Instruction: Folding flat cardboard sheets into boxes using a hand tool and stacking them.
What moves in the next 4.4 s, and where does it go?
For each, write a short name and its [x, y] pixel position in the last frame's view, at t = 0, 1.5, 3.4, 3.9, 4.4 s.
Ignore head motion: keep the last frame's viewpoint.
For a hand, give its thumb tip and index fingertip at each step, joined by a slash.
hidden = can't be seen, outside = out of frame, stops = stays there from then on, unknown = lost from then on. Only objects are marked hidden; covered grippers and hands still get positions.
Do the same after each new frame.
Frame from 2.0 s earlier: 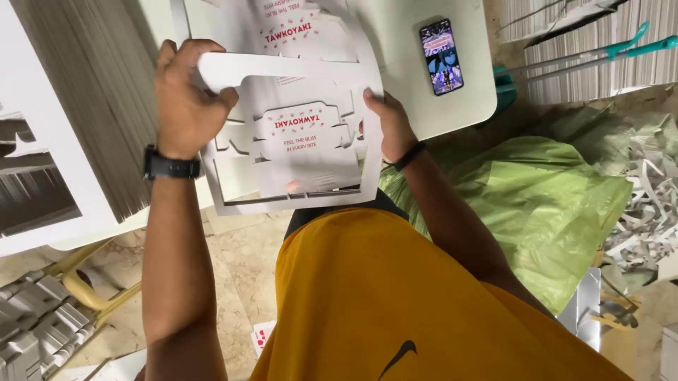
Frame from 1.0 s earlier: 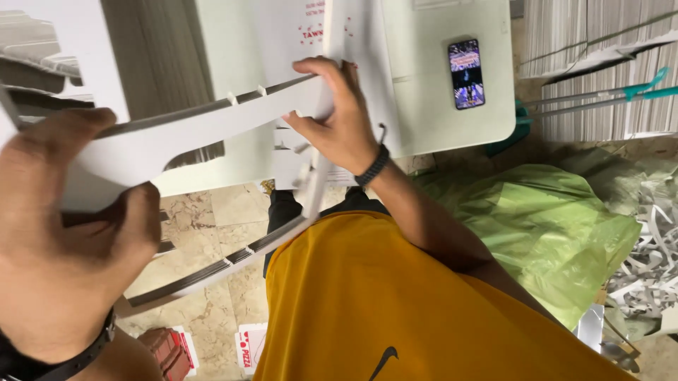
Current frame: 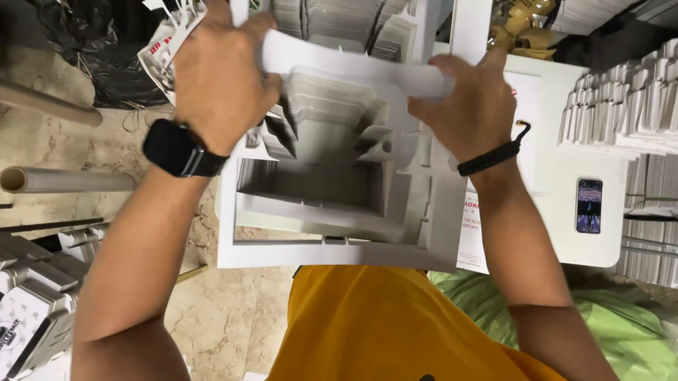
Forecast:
white cardboard offcut frames: [350, 69] [332, 85] [350, 82] stops
bunch of die-cut box blanks: [474, 228] [474, 228] [539, 230] hidden hidden
left hand: [275, 78]/[272, 18] [280, 97]/[276, 59] unknown
right hand: [414, 103]/[431, 66] [377, 110]/[400, 86] [548, 258]/[543, 256] unknown

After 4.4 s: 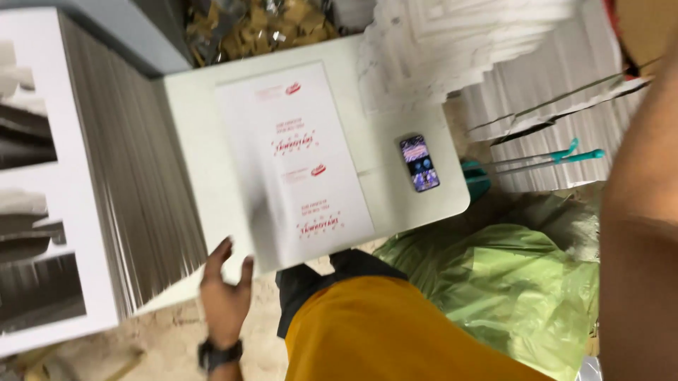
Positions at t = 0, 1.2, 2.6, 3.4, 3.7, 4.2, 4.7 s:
bunch of printed Tawkoyaki cardboard sheets: [297, 164] [300, 172] [296, 167] [300, 166] [297, 162] [298, 169] [283, 142]
left hand: [247, 262]/[227, 243] [289, 276]/[266, 255] [278, 263]/[265, 258] [279, 232]/[276, 236] [267, 230]/[266, 229] [237, 221]/[234, 209] [259, 180]/[248, 182]

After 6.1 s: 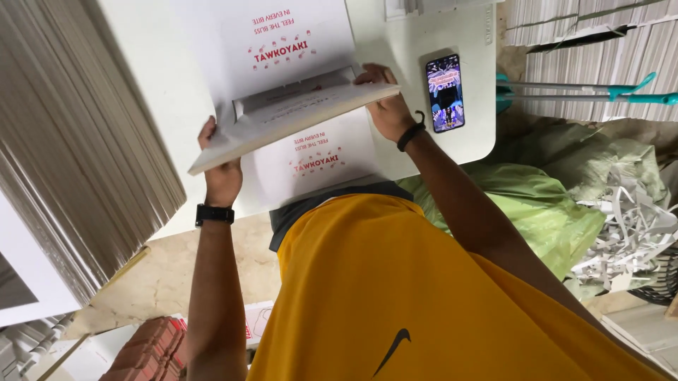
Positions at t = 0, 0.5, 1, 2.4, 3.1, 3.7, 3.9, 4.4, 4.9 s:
bunch of printed Tawkoyaki cardboard sheets: [288, 85] [288, 82] [292, 93] [301, 99] [297, 99] [299, 98] [297, 95] [292, 102] [291, 98]
left hand: [234, 141]/[214, 127] [253, 174]/[247, 163] [286, 210]/[250, 184] [285, 212]/[260, 196] [264, 206]/[257, 193] [262, 162]/[250, 156] [257, 150]/[247, 154] [264, 146]/[241, 154] [265, 155]/[251, 161]
right hand: [370, 88]/[362, 78] [372, 137]/[369, 118] [361, 185]/[377, 135] [374, 180]/[386, 145] [381, 168]/[384, 147] [351, 149]/[350, 140] [295, 152]/[300, 156] [272, 152]/[282, 154] [272, 148]/[276, 152]

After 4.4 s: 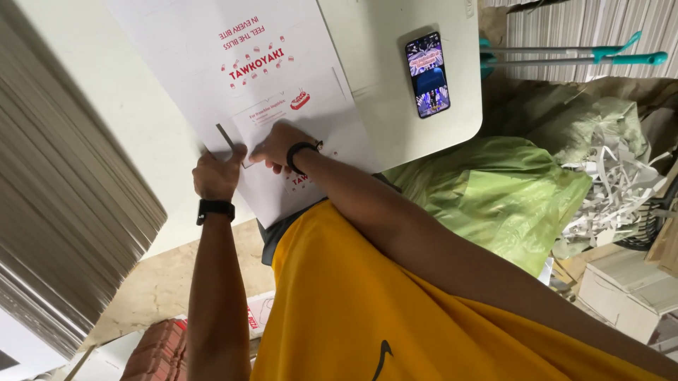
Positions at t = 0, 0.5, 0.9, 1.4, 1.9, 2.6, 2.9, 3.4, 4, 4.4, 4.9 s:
bunch of printed Tawkoyaki cardboard sheets: [267, 97] [265, 93] [266, 93] [275, 95] [265, 118] [265, 118] [266, 119] [260, 118] [265, 115] [273, 117] [272, 113]
left hand: [244, 147]/[220, 157] [246, 157]/[232, 165] [245, 172]/[231, 174] [263, 197]/[253, 196] [237, 218]/[223, 232] [278, 201]/[282, 200] [281, 200]/[289, 209] [282, 203]/[289, 211] [241, 216]/[237, 220] [274, 209]/[277, 210] [283, 203]/[280, 211]
right hand: [253, 159]/[265, 158] [253, 153]/[258, 156] [245, 157]/[257, 160] [268, 136]/[277, 148] [281, 138]/[289, 143] [290, 201]/[255, 150] [286, 197]/[254, 148] [298, 180]/[251, 147] [298, 193]/[257, 151] [290, 208]/[275, 154] [300, 188]/[273, 150]

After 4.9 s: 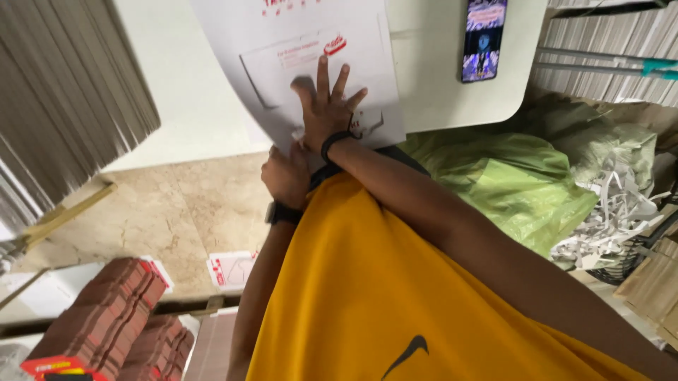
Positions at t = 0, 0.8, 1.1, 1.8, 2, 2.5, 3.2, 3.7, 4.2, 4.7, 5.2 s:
left hand: [293, 148]/[286, 159] [272, 131]/[258, 129] [276, 131]/[261, 126] [267, 133]/[256, 132] [266, 135]/[256, 134] [268, 140]/[257, 135] [279, 129]/[263, 131] [283, 132]/[267, 133] [283, 142]/[244, 119] [268, 117]/[259, 120] [281, 113]/[253, 113]
right hand: [313, 138]/[295, 88] [269, 112]/[290, 132] [272, 105]/[287, 125] [279, 134]/[298, 146] [282, 134]/[297, 146] [284, 132]/[296, 141] [287, 125]/[298, 141] [293, 126]/[301, 142] [277, 129]/[295, 139] [288, 117]/[295, 135] [282, 103]/[290, 128]

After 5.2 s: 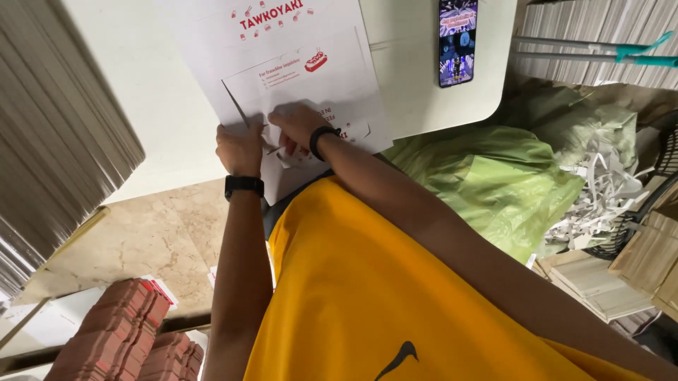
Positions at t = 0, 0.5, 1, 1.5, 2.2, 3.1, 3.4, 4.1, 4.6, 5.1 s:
left hand: [264, 127]/[235, 129] [257, 127]/[244, 137] [252, 123]/[242, 133] [256, 148]/[220, 132] [264, 137]/[253, 140] [254, 134]/[243, 135] [263, 138]/[257, 148] [253, 136]/[242, 148] [259, 143]/[253, 151] [251, 140]/[229, 142]
right hand: [263, 120]/[274, 144] [264, 120]/[274, 139] [269, 123]/[276, 139] [271, 137]/[281, 150] [273, 137]/[278, 147] [270, 137]/[278, 148] [273, 135]/[277, 143] [273, 151]/[285, 156] [276, 139]/[283, 152] [272, 144]/[283, 154]

